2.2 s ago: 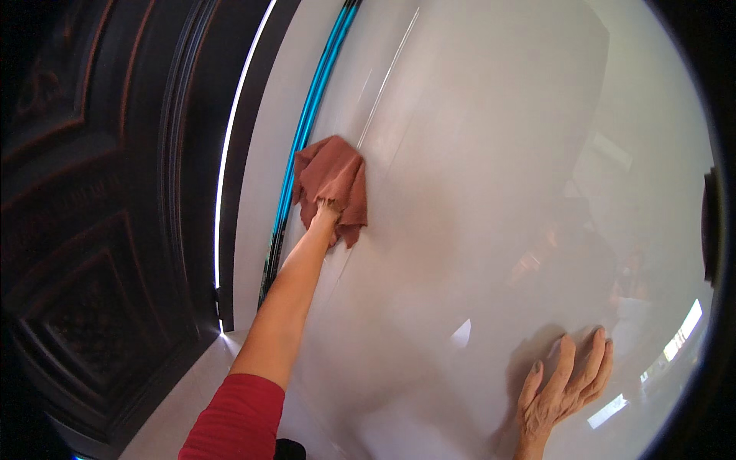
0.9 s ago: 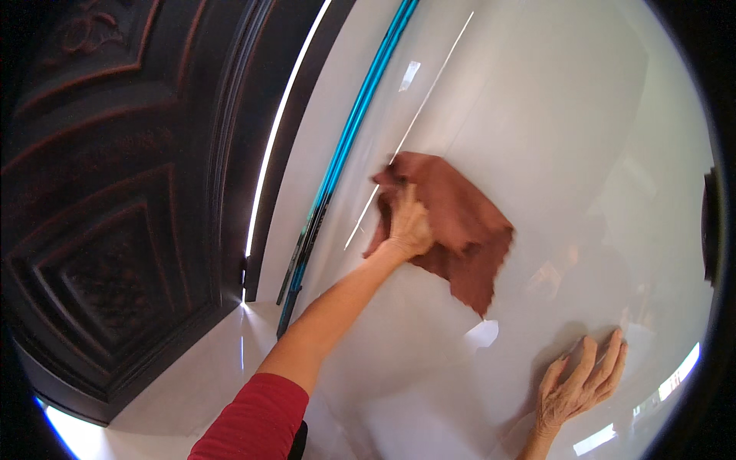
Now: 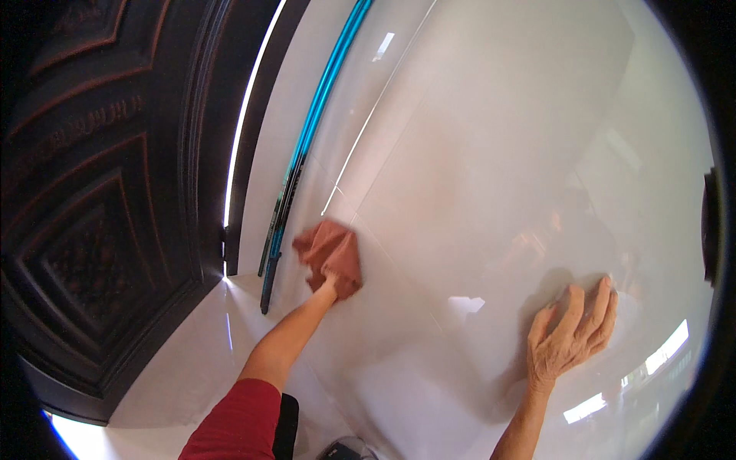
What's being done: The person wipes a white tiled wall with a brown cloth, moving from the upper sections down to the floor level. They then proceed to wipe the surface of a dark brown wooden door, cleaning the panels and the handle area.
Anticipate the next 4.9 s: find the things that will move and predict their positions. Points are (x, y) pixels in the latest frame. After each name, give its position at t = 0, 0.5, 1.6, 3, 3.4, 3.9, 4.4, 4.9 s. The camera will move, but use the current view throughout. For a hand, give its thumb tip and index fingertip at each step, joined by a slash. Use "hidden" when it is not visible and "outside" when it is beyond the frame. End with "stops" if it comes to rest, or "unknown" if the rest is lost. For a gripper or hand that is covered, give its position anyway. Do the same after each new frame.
brown cloth: (331, 255) (494, 282) (332, 324) (315, 333) (329, 305) (436, 325) (449, 328) (419, 370)
left hand: (364, 260)/(347, 241) (522, 305)/(519, 279) (350, 328)/(336, 316) (330, 326)/(311, 312) (360, 301)/(337, 281) (465, 360)/(475, 326) (449, 341)/(461, 301) (437, 384)/(434, 354)
right hand: (565, 306)/(579, 287) (562, 349)/(579, 329) (585, 359)/(611, 348) (579, 357)/(609, 345) (576, 362)/(595, 348) (559, 374)/(572, 361) (557, 389)/(573, 373) (559, 377)/(570, 368)

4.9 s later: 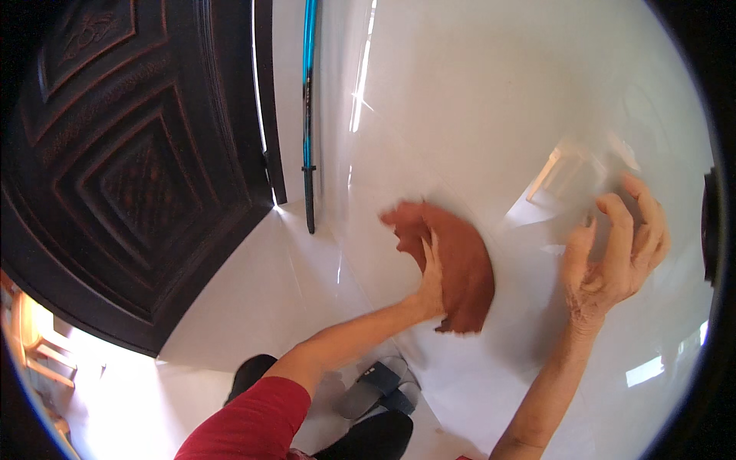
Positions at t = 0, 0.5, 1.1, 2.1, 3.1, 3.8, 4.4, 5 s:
brown cloth: (452, 259) (413, 231) (357, 237) (413, 207) (512, 214) (663, 254) (558, 331) (468, 119)
left hand: (475, 280)/(466, 238) (426, 246)/(432, 219) (374, 239)/(369, 231) (430, 223)/(420, 185) (490, 208)/(483, 176) (637, 274)/(656, 218) (511, 335)/(534, 294) (444, 166)/(425, 136)
right hand: (597, 221)/(607, 202) (528, 301)/(530, 287) (448, 406)/(454, 397) (394, 402)/(398, 396) (508, 253)/(535, 241) (661, 291)/(687, 289) (556, 350)/(581, 343) (462, 128)/(476, 90)

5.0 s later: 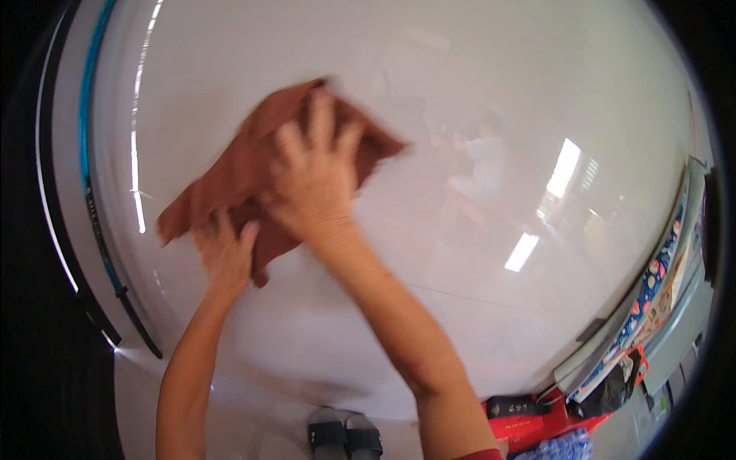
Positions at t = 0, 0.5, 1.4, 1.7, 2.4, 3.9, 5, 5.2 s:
brown cloth: (270, 170) (387, 146) (526, 322) (545, 257) (530, 318) (333, 373) (410, 408) (371, 404)
left hand: (260, 227)/(228, 205) (338, 194)/(305, 150) (505, 336)/(515, 310) (506, 288)/(514, 249) (510, 338)/(521, 319) (322, 375)/(332, 364) (398, 407)/(402, 405) (342, 403)/(355, 400)
right hand: (273, 182)/(279, 139) (401, 133)/(425, 100) (540, 321)/(564, 316) (561, 254)/(588, 248) (541, 318)/(564, 313) (341, 384)/(339, 381) (398, 413)/(396, 412) (364, 424)/(366, 417)

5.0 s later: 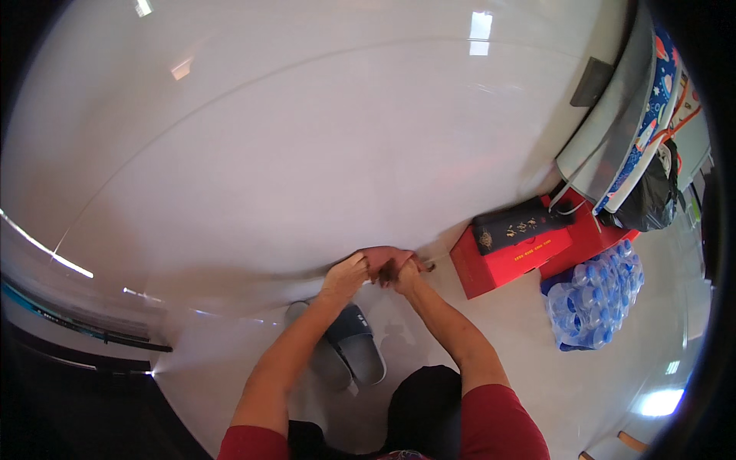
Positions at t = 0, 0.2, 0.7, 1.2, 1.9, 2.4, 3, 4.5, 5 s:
brown cloth: (383, 262) (335, 280) (244, 294) (375, 228) (249, 253) (268, 190) (381, 118) (174, 167) (185, 268)
left hand: (357, 275)/(362, 269) (297, 302)/(307, 290) (242, 318)/(237, 299) (360, 257)/(361, 237) (248, 289)/(232, 266) (281, 258)/(253, 222) (344, 192)/(330, 145) (266, 343)/(263, 333) (273, 367)/(268, 352)
right hand: (379, 271)/(378, 270) (348, 303)/(347, 293) (260, 281)/(265, 284) (411, 218)/(396, 223) (255, 273)/(248, 261) (278, 188)/(272, 175) (372, 96)/(395, 68) (170, 193)/(168, 131) (210, 282)/(179, 281)

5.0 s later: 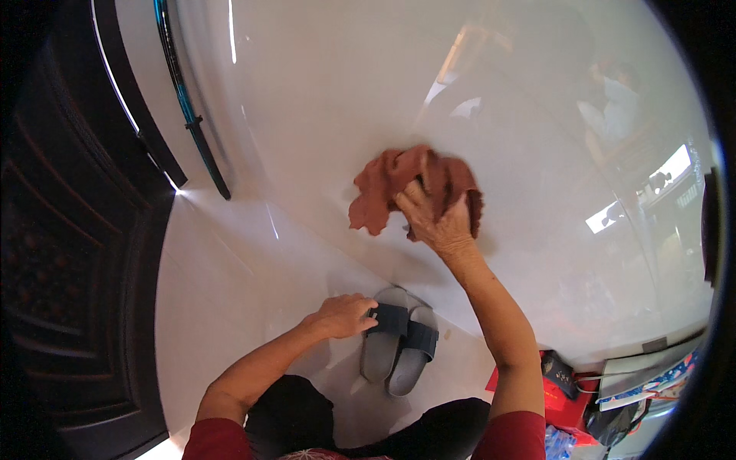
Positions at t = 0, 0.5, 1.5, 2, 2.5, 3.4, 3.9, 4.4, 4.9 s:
brown cloth: (416, 187) (468, 307) (301, 193) (385, 267) (489, 327) (362, 9) (245, 107) (363, 235) (478, 278)
left hand: (375, 324)/(372, 306) (371, 318)/(371, 299) (311, 291)/(312, 276) (334, 303)/(335, 284) (368, 321)/(366, 301) (355, 301)/(354, 285) (310, 281)/(311, 269) (326, 289)/(325, 271) (362, 315)/(363, 296)
right hand: (416, 219)/(402, 190) (477, 320)/(467, 304) (311, 215)/(299, 196) (400, 282)/(387, 266) (485, 345)/(479, 324) (368, 25)/outside (255, 117)/(241, 104) (375, 253)/(361, 238) (487, 289)/(484, 277)

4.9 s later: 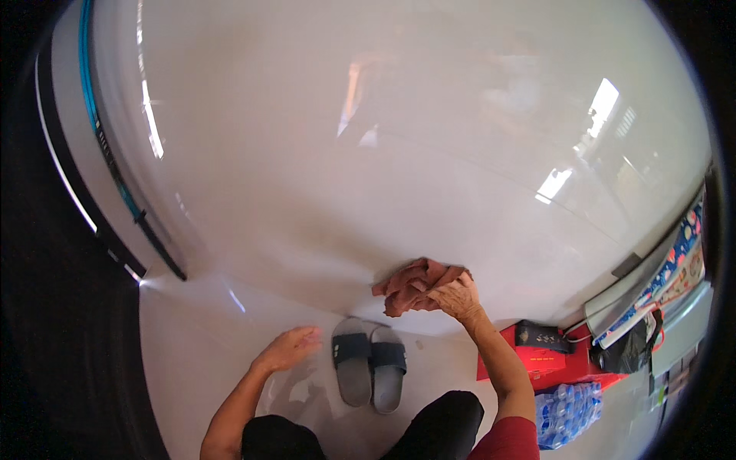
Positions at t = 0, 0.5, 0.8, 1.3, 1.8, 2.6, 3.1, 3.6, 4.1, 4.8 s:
brown cloth: (420, 286) (390, 213) (458, 167) (552, 145) outside hidden hidden hidden hidden hidden
left hand: (320, 346)/(319, 331) (348, 348)/(350, 329) (366, 386)/(368, 371) (375, 414)/(373, 403) (369, 422)/(365, 419) (341, 410)/(330, 395) (221, 132)/(227, 134) unknown
right hand: (432, 292)/(425, 283) (397, 221)/(386, 197) (474, 177)/(480, 150) (541, 141)/(558, 119) outside unknown

